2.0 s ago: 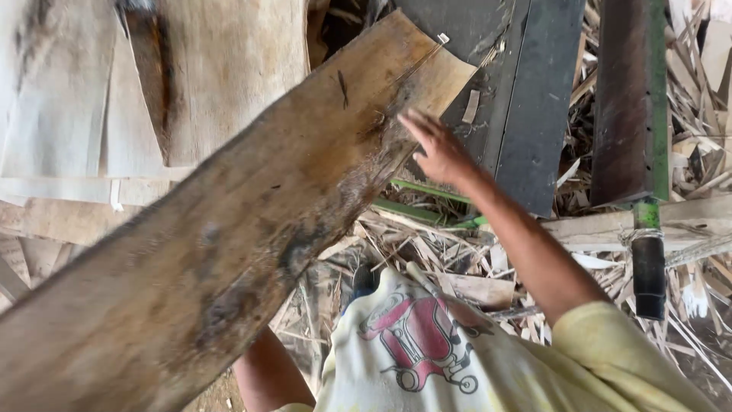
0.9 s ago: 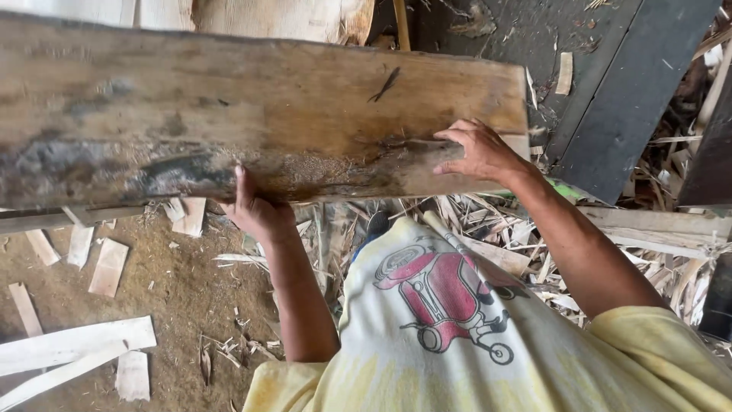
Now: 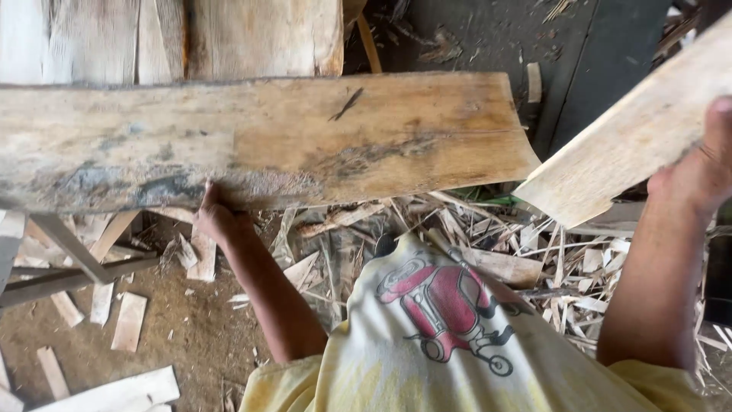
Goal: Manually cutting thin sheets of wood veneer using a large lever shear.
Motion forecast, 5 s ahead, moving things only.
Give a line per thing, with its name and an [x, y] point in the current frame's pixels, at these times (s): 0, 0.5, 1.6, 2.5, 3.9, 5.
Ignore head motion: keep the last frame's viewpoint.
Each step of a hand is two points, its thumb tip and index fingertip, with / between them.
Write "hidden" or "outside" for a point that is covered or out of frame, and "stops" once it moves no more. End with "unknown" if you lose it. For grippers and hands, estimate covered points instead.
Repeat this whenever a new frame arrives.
long bark-stained veneer sheet: [229, 143] [229, 131] [201, 180] [545, 59] [604, 68] [570, 69]
short jagged veneer strip: [646, 128] [622, 126] [542, 50] stops
green shear blade lever with black handle: [679, 108] [679, 108] [679, 108] [679, 108] outside outside
left hand: [209, 178]/[210, 176] [208, 171]/[208, 171] [153, 211]/[124, 205] [480, 139]/[442, 82] [520, 144]/[518, 126] [489, 148]/[484, 131]
right hand: [701, 109]/[716, 92] [660, 120]/[672, 116] [465, 142]/[471, 93] [536, 229]/[554, 231] [649, 285]/[654, 268] [605, 289]/[620, 269]

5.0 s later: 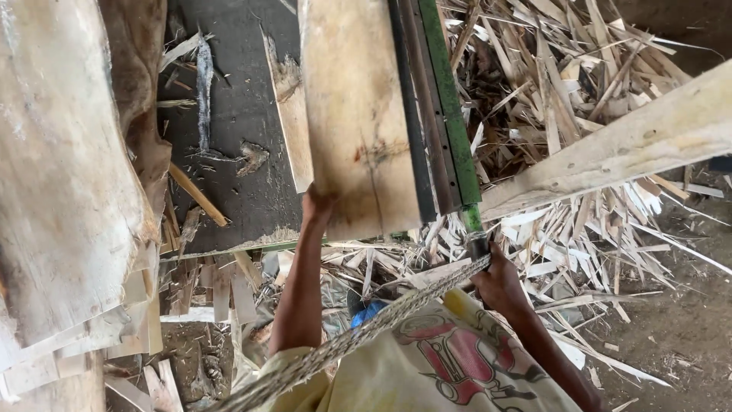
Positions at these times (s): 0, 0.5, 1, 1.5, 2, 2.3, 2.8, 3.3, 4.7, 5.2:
long bark-stained veneer sheet: [357, 97] [346, 100] [341, 97] [323, 90] [366, 112] [369, 102] [382, 112] [386, 112] [381, 111] [346, 111]
green shear blade lever with black handle: [446, 109] [448, 99] [448, 91] [451, 90] [450, 91] [452, 83] [463, 78] [446, 93] [445, 117] [446, 93]
left hand: [336, 195]/[326, 181] [392, 244]/[358, 209] [398, 252]/[379, 219] [278, 256]/[296, 253] [324, 263]/[359, 268] [363, 246]/[370, 245] [387, 254]/[382, 246] [392, 240]/[386, 231] [376, 200]/[367, 186] [323, 240]/[322, 230]
right hand: [476, 274]/[483, 246] [471, 264]/[483, 250] [469, 271]/[482, 253] [477, 270]/[491, 252] [474, 266]/[486, 248] [477, 260]/[484, 245] [493, 259]/[498, 230] [472, 255]/[482, 238] [460, 268]/[467, 251] [473, 263]/[481, 249]

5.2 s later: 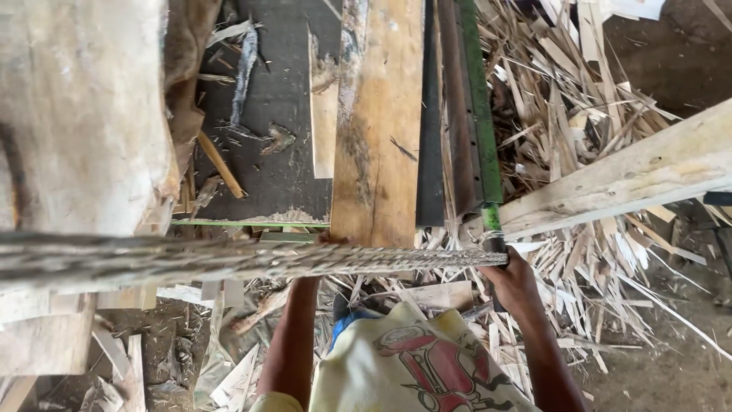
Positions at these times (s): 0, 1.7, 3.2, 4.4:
long bark-stained veneer sheet: [380, 109] [158, 222] [421, 142] [404, 128]
green shear blade lever with black handle: [475, 105] [494, 112] [494, 112] [466, 132]
left hand: [338, 226]/[337, 218] outside [359, 241]/[350, 228] [373, 214]/[375, 198]
right hand: [479, 266]/[488, 255] [284, 118]/[288, 105] [469, 243]/[464, 249] [483, 272]/[494, 244]

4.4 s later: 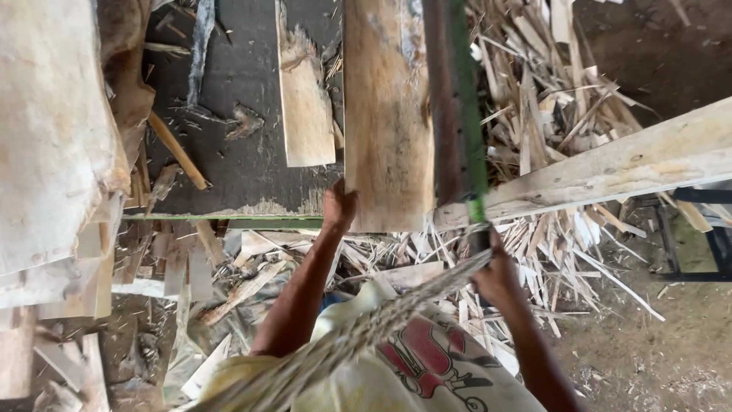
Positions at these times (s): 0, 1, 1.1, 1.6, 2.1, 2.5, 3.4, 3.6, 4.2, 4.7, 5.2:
long bark-stained veneer sheet: [388, 97] [374, 90] [361, 84] [373, 75] [369, 107] [335, 162] outside outside hidden hidden outside
short jagged veneer strip: [305, 101] [305, 101] [305, 101] [305, 101] [305, 101] [305, 101] [305, 101] [305, 101] [305, 101] [247, 141] [192, 249]
green shear blade lever with black handle: [457, 103] [451, 105] [455, 99] [459, 73] [451, 101] stops
left hand: [355, 191]/[357, 175] [340, 171]/[342, 159] [329, 177]/[330, 165] [347, 178]/[348, 171] [345, 214]/[345, 212] [337, 256]/[335, 248] outside outside [195, 313]/[210, 292] [210, 318]/[218, 300] [241, 318]/[248, 292]
right hand: [471, 251]/[482, 222] [455, 255]/[464, 240] [459, 254]/[467, 243] [480, 244]/[476, 234] [404, 273]/[405, 260] [384, 294]/[386, 279] outside outside [298, 211]/[310, 184] [290, 187]/[305, 174] [296, 278]/[303, 266]

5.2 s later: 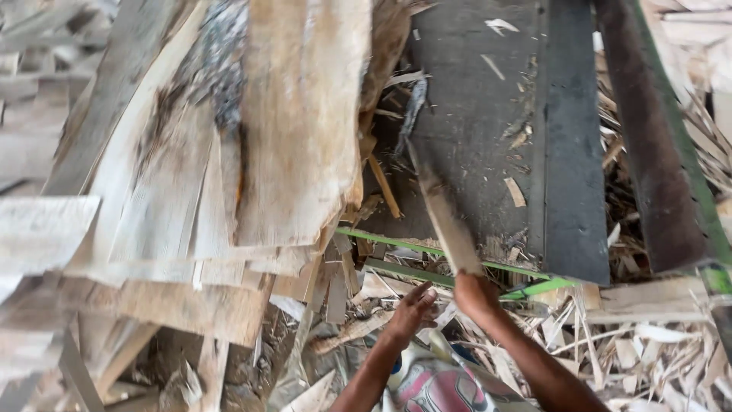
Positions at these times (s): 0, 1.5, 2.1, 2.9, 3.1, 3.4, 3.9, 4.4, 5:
short jagged veneer strip: [446, 217] [590, 208] [586, 191] [544, 192] [539, 188] [542, 189] [554, 183] [548, 173] [568, 191]
green shear blade lever with black handle: [658, 143] [688, 197] [616, 209] [658, 196] [661, 196] [668, 204] [633, 180] [655, 161] [633, 189]
left hand: [434, 294]/[430, 282] [560, 242]/[556, 245] [561, 227]/[557, 228] [489, 181]/[494, 182] [488, 172]/[493, 169] [489, 174]/[491, 169] [502, 193]/[503, 173] [501, 193]/[496, 194] [544, 210]/[536, 211]
right hand: [465, 285]/[468, 279] [703, 325]/[693, 301] [608, 337]/[623, 320] [655, 322]/[673, 310] [670, 328]/[677, 308] [670, 334]/[679, 328] [635, 329]/[650, 318] [653, 328]/[672, 313] [638, 326]/[647, 304]

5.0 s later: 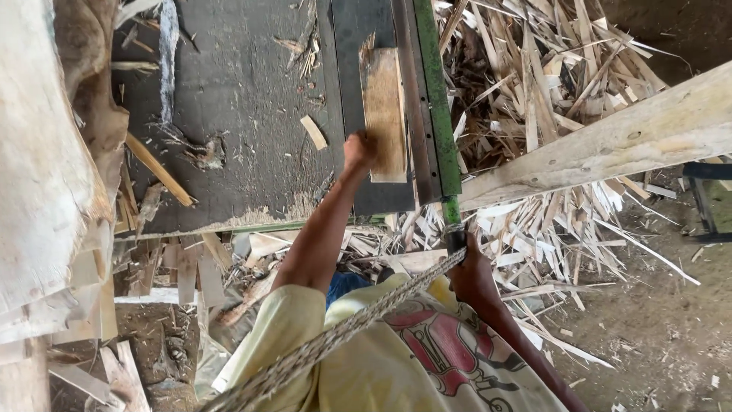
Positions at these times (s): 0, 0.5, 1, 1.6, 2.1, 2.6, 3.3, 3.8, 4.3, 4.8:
short jagged veneer strip: [384, 112] [385, 109] [359, 119] [321, 172] [259, 277] outside outside outside outside hidden
green shear blade lever with black handle: [432, 103] [434, 112] [423, 111] [425, 84] hidden hidden hidden hidden hidden hidden
wide wavy-edged veneer sheet: [40, 143] [40, 143] [40, 143] [40, 143] [40, 143] [40, 143] [40, 143] outside outside outside
left hand: [375, 135]/[371, 137] [383, 134]/[369, 136] [354, 150]/[349, 154] [328, 193]/[331, 188] [294, 275]/[284, 256] outside [25, 341]/outside [38, 353]/[33, 340] [61, 358]/[62, 335] [97, 336]/[97, 319]
right hand: [448, 263]/[458, 234] [451, 255]/[461, 237] [442, 270]/[450, 248] [448, 259]/[454, 249] [447, 223]/[444, 240] [329, 325]/[333, 321] [194, 315]/[200, 293] [173, 278]/[194, 268] [167, 293]/[189, 275] [207, 289]/[220, 278]

